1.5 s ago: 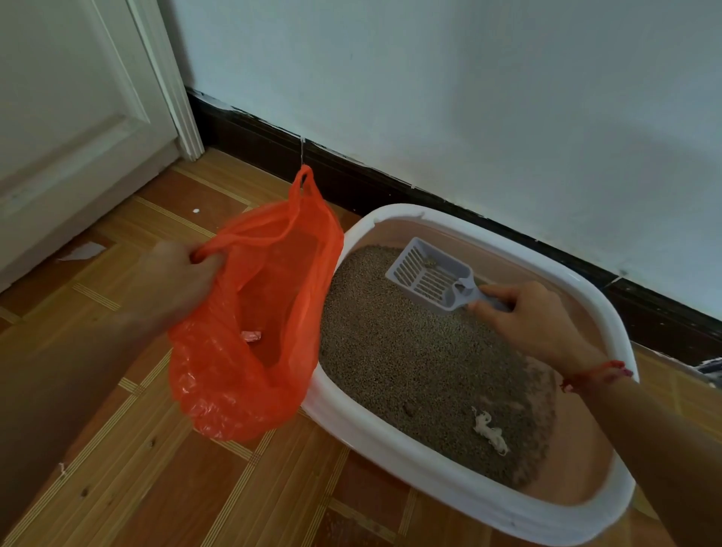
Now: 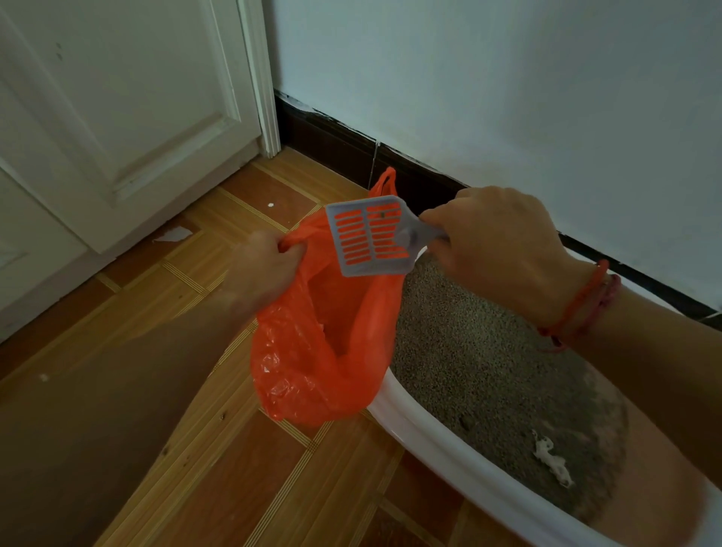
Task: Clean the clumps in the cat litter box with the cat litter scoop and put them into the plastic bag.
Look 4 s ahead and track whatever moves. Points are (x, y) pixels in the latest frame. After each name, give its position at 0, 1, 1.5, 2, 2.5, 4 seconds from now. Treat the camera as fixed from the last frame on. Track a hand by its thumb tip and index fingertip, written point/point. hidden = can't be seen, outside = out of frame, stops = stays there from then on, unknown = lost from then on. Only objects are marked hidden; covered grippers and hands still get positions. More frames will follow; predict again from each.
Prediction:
gray slotted litter scoop: (386, 236) (554, 426) (496, 420) (471, 377) (501, 330) (454, 285)
left hand: (305, 238)/(301, 263) (318, 246)/(311, 274) (318, 247)/(310, 273) (309, 250)/(301, 272) (311, 249)/(302, 273) (313, 244)/(308, 271)
right hand: (438, 226)/(438, 228) (577, 424)/(592, 420) (510, 429)/(526, 442) (493, 391)/(492, 396) (528, 355)/(522, 343) (495, 307)/(481, 290)

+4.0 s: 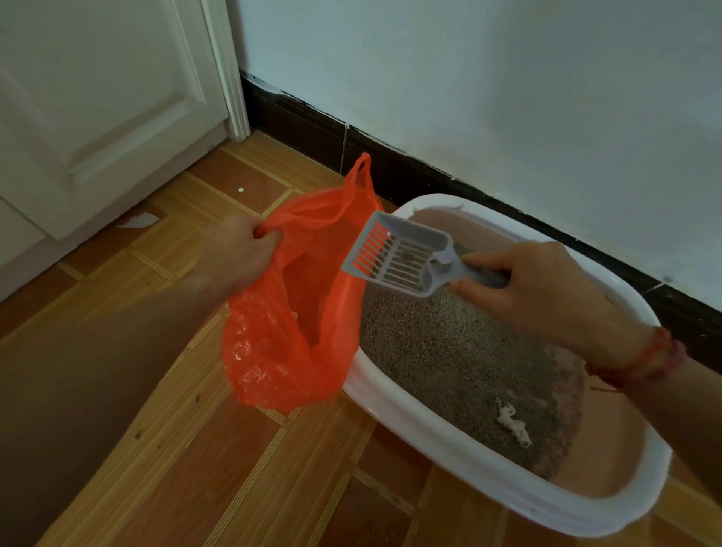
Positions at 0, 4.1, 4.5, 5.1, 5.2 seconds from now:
gray slotted litter scoop: (415, 259) (477, 332) (494, 302) (505, 304) (498, 305)
white crumpled clump: (513, 424) (466, 332) (482, 306) (487, 296) (478, 299)
right hand: (452, 279)/(440, 264) (496, 349)/(499, 364) (513, 328)/(514, 345) (520, 334)/(523, 355) (519, 335)/(523, 357)

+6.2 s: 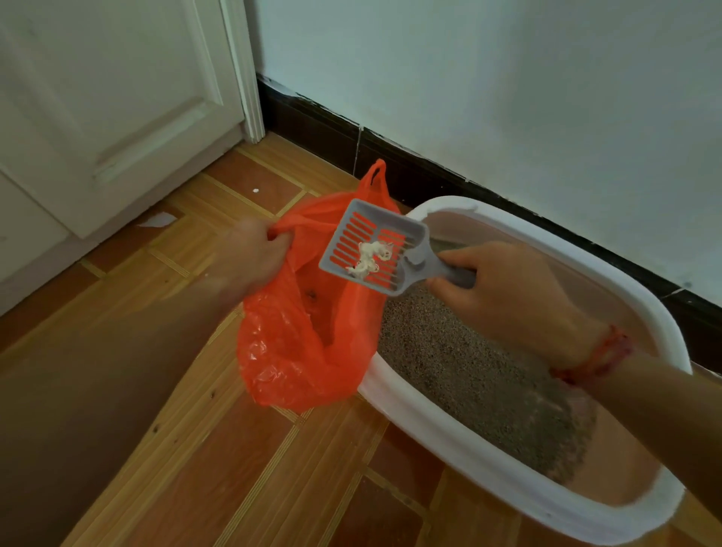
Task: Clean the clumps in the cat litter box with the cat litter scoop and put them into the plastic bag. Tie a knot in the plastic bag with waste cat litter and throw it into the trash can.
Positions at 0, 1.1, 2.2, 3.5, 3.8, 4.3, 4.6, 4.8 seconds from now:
red plastic bag: (314, 305) (310, 305) (194, 313) (142, 332) (139, 335) (122, 350) (101, 345) (122, 353)
gray slotted litter scoop: (389, 253) (356, 227) (312, 123) (285, 255) (285, 261) stops
white crumpled clump: (370, 257) (301, 296) hidden (116, 334) (111, 338) (97, 349) (85, 355) (102, 353)
left hand: (290, 225)/(291, 252) (273, 228)/(277, 250) (113, 218)/(134, 249) (65, 247)/(81, 264) (70, 247)/(78, 267) (74, 261)/(63, 260) (89, 278)/(36, 198) (111, 288)/(97, 267)
right hand: (430, 273)/(424, 276) (405, 233)/(412, 229) (334, 167)/(350, 203) (272, 278)/(292, 279) (261, 236)/(269, 226) (184, 222)/(213, 238) (179, 190)/(186, 207) (192, 192)/(199, 209)

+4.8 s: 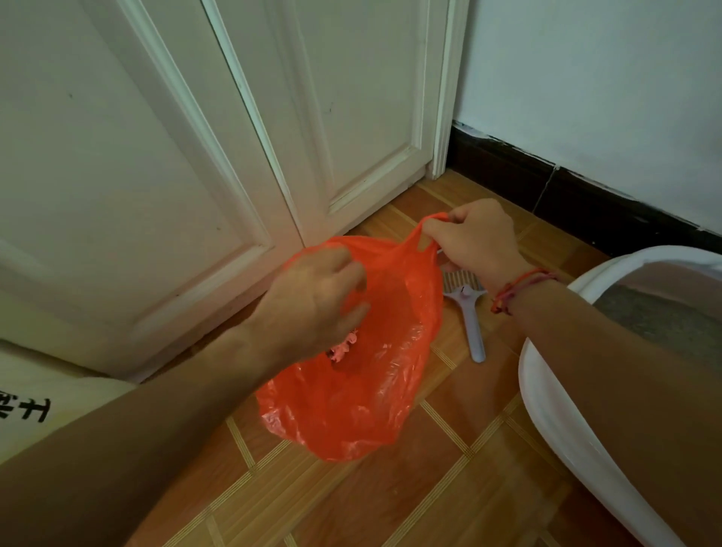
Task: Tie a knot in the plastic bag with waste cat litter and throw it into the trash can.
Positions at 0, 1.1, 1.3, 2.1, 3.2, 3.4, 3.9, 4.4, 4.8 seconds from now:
red plastic bag: (355, 350) (373, 313) (392, 288) (405, 332) (401, 278) (400, 278) (395, 283) (393, 303) (399, 311)
white crumpled clump: (343, 346) (378, 333) hidden hidden hidden hidden hidden hidden hidden
left hand: (371, 299)/(360, 281) (350, 264)/(345, 262) (340, 215)/(338, 213) (415, 223)/(421, 238) (349, 186)/(351, 231) (352, 180)/(351, 210) (363, 194)/(364, 209) (406, 209)/(380, 237) (373, 184)/(374, 218)
right hand: (426, 228)/(428, 242) (428, 209)/(423, 218) (429, 197)/(416, 198) (383, 242)/(386, 194) (447, 170)/(432, 177) (435, 191)/(417, 195) (433, 204)/(421, 240) (393, 247)/(410, 264) (447, 193)/(423, 192)

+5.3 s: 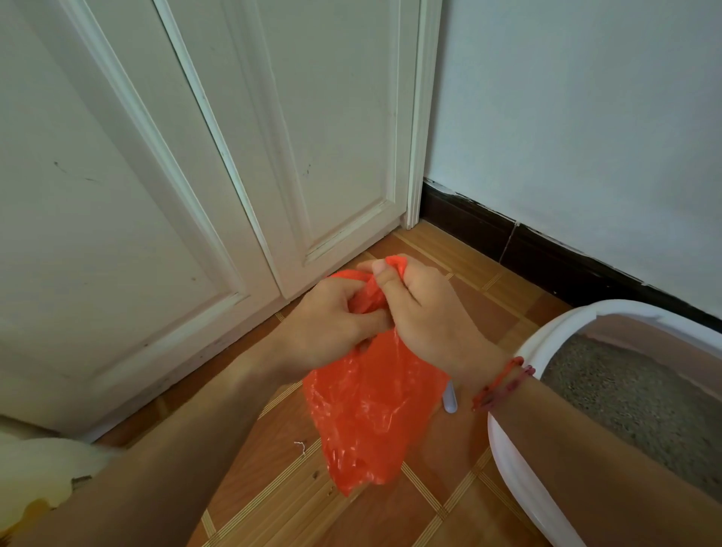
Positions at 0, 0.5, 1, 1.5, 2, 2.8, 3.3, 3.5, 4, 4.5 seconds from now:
red plastic bag: (372, 383) (350, 388) (363, 374) (361, 347) (368, 308) (365, 344) (372, 343) (372, 343) (374, 374) (387, 371)
left hand: (392, 315)/(379, 331) (362, 302)/(365, 311) (344, 269)/(371, 286) (338, 265)/(346, 271) (263, 283)/(273, 290) (282, 288)/(290, 296) (307, 271)/(330, 288) (338, 315)/(341, 305) (365, 303)/(375, 305) (364, 315)/(380, 322)
right hand: (378, 257)/(362, 271) (391, 259)/(380, 296) (385, 281)/(371, 264) (415, 258)/(403, 254) (456, 281)/(445, 283) (455, 271)/(436, 287) (400, 307)/(392, 289) unknown

